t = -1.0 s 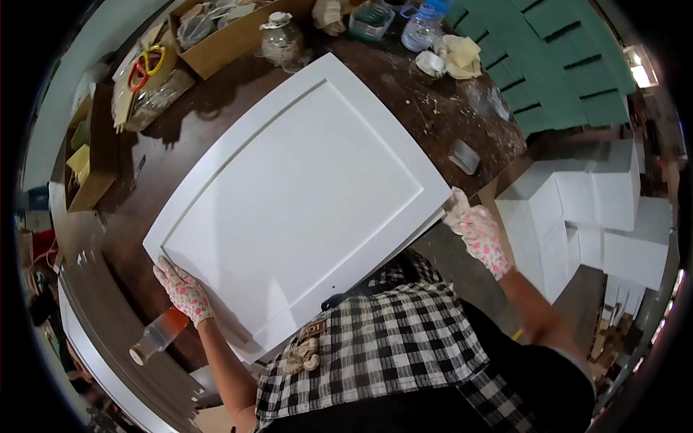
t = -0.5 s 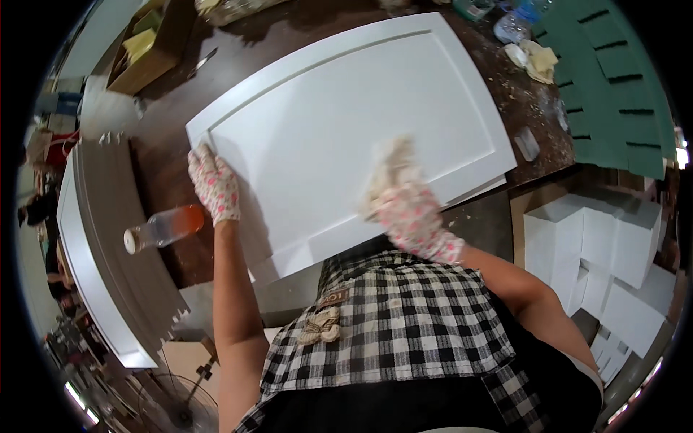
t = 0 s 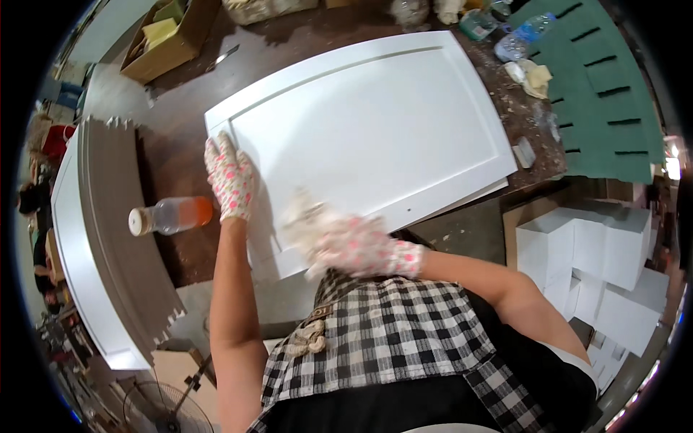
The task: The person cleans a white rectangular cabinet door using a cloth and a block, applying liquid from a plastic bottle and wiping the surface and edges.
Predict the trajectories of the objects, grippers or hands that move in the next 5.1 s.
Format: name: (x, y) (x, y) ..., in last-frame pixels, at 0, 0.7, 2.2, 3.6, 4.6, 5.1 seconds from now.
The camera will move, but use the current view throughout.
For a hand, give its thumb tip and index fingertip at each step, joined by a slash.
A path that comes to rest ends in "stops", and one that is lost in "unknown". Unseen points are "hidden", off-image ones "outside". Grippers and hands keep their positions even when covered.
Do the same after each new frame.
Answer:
white cabinet door: (357, 143) (361, 128) (234, 193) (76, 278) stops
crumpled cream cloth: (311, 227) (484, 90) hidden (344, 162) (364, 133) (372, 146)
left hand: (240, 153)/(222, 133) (219, 163)/(196, 142) (169, 331)/(166, 313) (183, 248)/(146, 250) (333, 270)/(349, 261) (359, 287)/(368, 271)
right hand: (342, 268)/(326, 263) (483, 91)/(479, 84) (467, 64)/(459, 48) (355, 165)/(346, 138) (367, 157)/(368, 124) (388, 280)/(374, 270)

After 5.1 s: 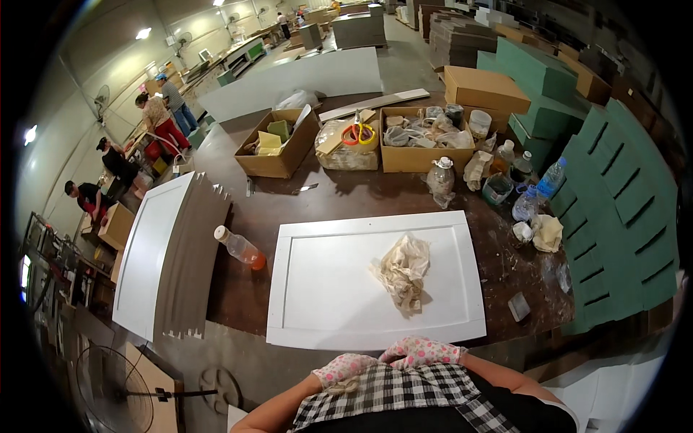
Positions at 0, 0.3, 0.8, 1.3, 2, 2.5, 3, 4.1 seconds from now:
black phone: hidden hidden hidden hidden hidden (430, 400) hidden (455, 419)
left hand: (366, 371)/(378, 364) (374, 378)/(380, 374) (347, 396)/(357, 389) (337, 400)/(361, 391) (346, 397)/(367, 384) (283, 383)/(291, 379) (316, 340)/(322, 335) (303, 353)/(307, 297)
right hand: (389, 369)/(383, 362) (399, 385)/(387, 377) (385, 402)/(374, 386) (367, 407)/(370, 398) (392, 392)/(396, 377) (432, 388)/(418, 366) outside outside

